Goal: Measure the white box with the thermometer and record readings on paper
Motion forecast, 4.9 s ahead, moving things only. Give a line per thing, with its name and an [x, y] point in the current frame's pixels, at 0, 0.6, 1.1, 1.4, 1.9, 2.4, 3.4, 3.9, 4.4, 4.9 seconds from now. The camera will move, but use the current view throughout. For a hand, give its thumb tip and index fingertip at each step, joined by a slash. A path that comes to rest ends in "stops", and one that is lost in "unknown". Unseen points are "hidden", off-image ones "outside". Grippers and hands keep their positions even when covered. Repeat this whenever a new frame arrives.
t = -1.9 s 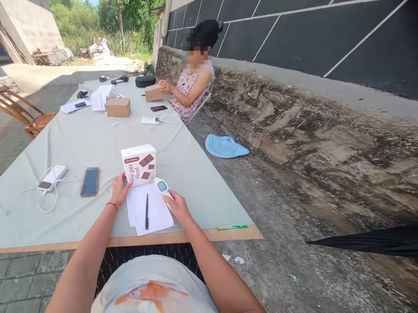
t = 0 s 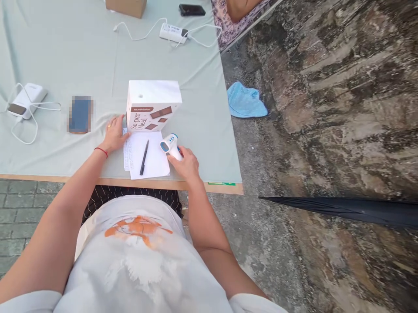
white and blue infrared thermometer: [172, 147] [179, 154] [179, 154] [179, 154] [179, 154] [179, 154] [179, 154] [179, 154] [179, 154] [178, 149]
black pen: [144, 157] [140, 158] [152, 175] [149, 176] [147, 176] [147, 176] [147, 176] [148, 177] [148, 164] [140, 153]
left hand: [131, 133]/[125, 117] [131, 175]/[130, 161] [134, 174]/[132, 165] [135, 175]/[134, 170] [135, 175]/[134, 170] [135, 175]/[133, 170] [135, 175]/[134, 171] [135, 175]/[134, 171] [131, 169]/[128, 155] [135, 132]/[127, 111]
right hand: [166, 155]/[174, 148] [151, 155]/[149, 156] [146, 170]/[146, 170] [141, 173]/[142, 175] [140, 174]/[139, 175] [140, 173]/[140, 174] [141, 173]/[141, 175] [142, 173]/[142, 175] [153, 156]/[146, 152] [176, 158]/[184, 145]

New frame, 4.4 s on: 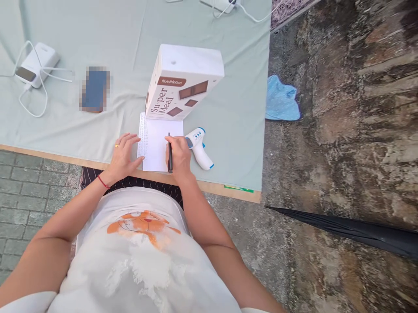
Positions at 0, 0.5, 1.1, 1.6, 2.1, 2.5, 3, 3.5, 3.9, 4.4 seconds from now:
white Super Meal box: [183, 82] [181, 83] [177, 72] [176, 73] [178, 74] [180, 80] stops
white and blue infrared thermometer: [199, 148] [197, 142] [175, 119] [175, 117] [183, 125] [190, 141] [194, 147] stops
black pen: [170, 154] [162, 140] [162, 140] [162, 140] [162, 140] [162, 140] [156, 144] [179, 167] [165, 170] [163, 170]
left hand: [142, 157]/[141, 142] [152, 116]/[146, 90] [150, 100]/[149, 96] [150, 99]/[149, 96] [151, 104]/[145, 90] [153, 110]/[149, 92] [141, 147]/[145, 136] [142, 162]/[145, 157] [143, 166]/[144, 159] [143, 166]/[144, 159]
right hand: [168, 146]/[161, 140] [192, 151]/[204, 139] [168, 123]/[169, 131] [168, 121]/[166, 127] [175, 130]/[173, 132] [184, 149]/[192, 142] [160, 140]/[152, 139] [166, 158]/[166, 159] [150, 164]/[150, 166] [149, 165]/[149, 167]

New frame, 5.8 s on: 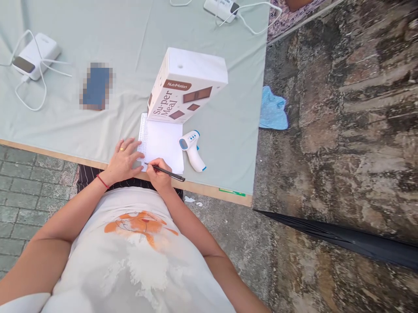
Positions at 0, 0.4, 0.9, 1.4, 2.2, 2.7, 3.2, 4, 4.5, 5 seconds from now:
white Super Meal box: [185, 84] [185, 84] [185, 84] [184, 80] [180, 73] [180, 75] [181, 78] [188, 90] stops
white and blue infrared thermometer: [193, 150] [193, 150] [193, 150] [188, 139] [182, 117] [183, 119] [188, 140] [196, 151] stops
black pen: [165, 171] [166, 171] [154, 146] [148, 135] [148, 135] [148, 135] [148, 135] [154, 141] [171, 172] [162, 171]
left hand: [140, 165]/[142, 159] [141, 165]/[142, 159] [139, 142]/[141, 129] unknown
right hand: [149, 165]/[149, 167] [150, 165]/[150, 167] [164, 142]/[158, 135] [183, 147]/[189, 143] [176, 119]/[170, 125] [175, 123]/[173, 129] [180, 148]/[186, 143] [163, 147]/[161, 148] [149, 167]/[148, 167] [146, 165]/[144, 167]

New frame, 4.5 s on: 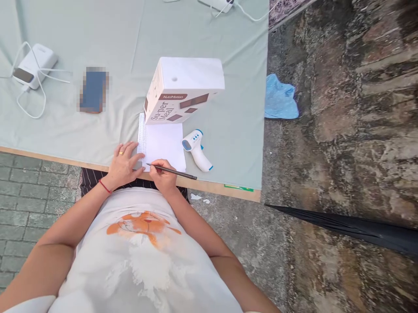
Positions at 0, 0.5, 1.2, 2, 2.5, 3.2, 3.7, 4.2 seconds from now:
white Super Meal box: [182, 90] [182, 90] [182, 90] [182, 90] [182, 90] [182, 90] [182, 90] [178, 83]
white and blue infrared thermometer: [197, 150] [197, 150] [197, 150] [197, 150] [197, 150] [197, 150] [197, 150] [192, 141]
black pen: [172, 171] [165, 170] [166, 169] [168, 170] [170, 170] [169, 169] [152, 145] [153, 145]
left hand: [143, 168]/[143, 156] [142, 165]/[142, 156] [142, 165]/[142, 156] [142, 165]/[141, 156] [142, 165]/[142, 156] [142, 165]/[142, 156] [134, 139]/[135, 133] [151, 114]/[145, 97]
right hand: [151, 167]/[149, 167] [147, 165]/[145, 167] [147, 165]/[146, 167] [147, 165]/[148, 167] [149, 164]/[148, 166] [149, 164]/[148, 167] [166, 141]/[160, 136] [186, 148]/[191, 143]

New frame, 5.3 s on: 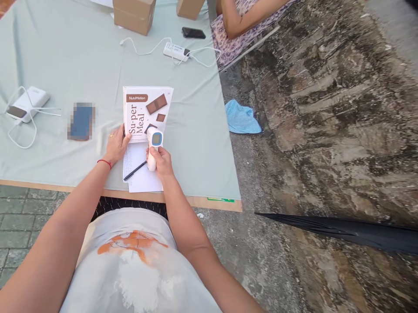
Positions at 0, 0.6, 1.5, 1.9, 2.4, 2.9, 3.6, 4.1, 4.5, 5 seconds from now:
white Super Meal box: [147, 113] [149, 113] [157, 120] stops
white and blue infrared thermometer: [154, 145] [169, 160] [183, 170] stops
black pen: [136, 170] [136, 170] [138, 169] [177, 159] [154, 190] stops
left hand: [131, 134]/[130, 126] [131, 135]/[130, 125] [126, 157]/[130, 144] [126, 183]/[127, 171] [132, 188]/[132, 179] stops
right hand: [150, 146]/[150, 152] [161, 165]/[160, 163] [150, 165]/[144, 162] [157, 177]/[156, 177] [137, 187]/[136, 189] stops

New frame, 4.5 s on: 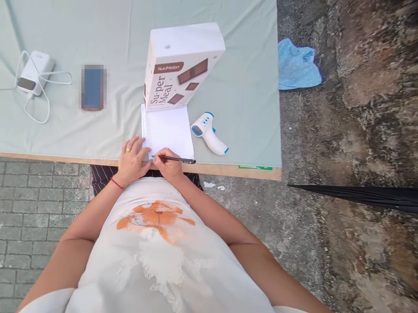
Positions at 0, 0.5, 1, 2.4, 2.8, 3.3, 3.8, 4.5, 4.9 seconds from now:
white Super Meal box: [182, 67] [182, 67] [182, 67] [173, 53] [172, 53] [173, 54] [177, 59] [181, 63] [181, 63]
white and blue infrared thermometer: [209, 133] [209, 133] [209, 133] [188, 104] [180, 101] [180, 105] [207, 129] [214, 136] [214, 136]
black pen: [174, 158] [177, 158] [175, 159] [156, 129] [156, 129] [156, 129] [156, 129] [155, 129] [208, 110]
left hand: [150, 160]/[150, 152] [150, 160]/[150, 152] [150, 160]/[150, 152] [150, 89]/[146, 86] [150, 87]/[147, 89] [157, 101]/[146, 85] [151, 107]/[138, 83] [137, 147]/[134, 133] [141, 150]/[140, 140]
right hand: [155, 157]/[156, 160] [156, 157]/[156, 159] [156, 157]/[157, 160] [182, 115]/[178, 120] [175, 109]/[174, 118] [174, 110]/[175, 118] [196, 138]/[197, 130] [170, 127]/[162, 120] [179, 134]/[179, 134]

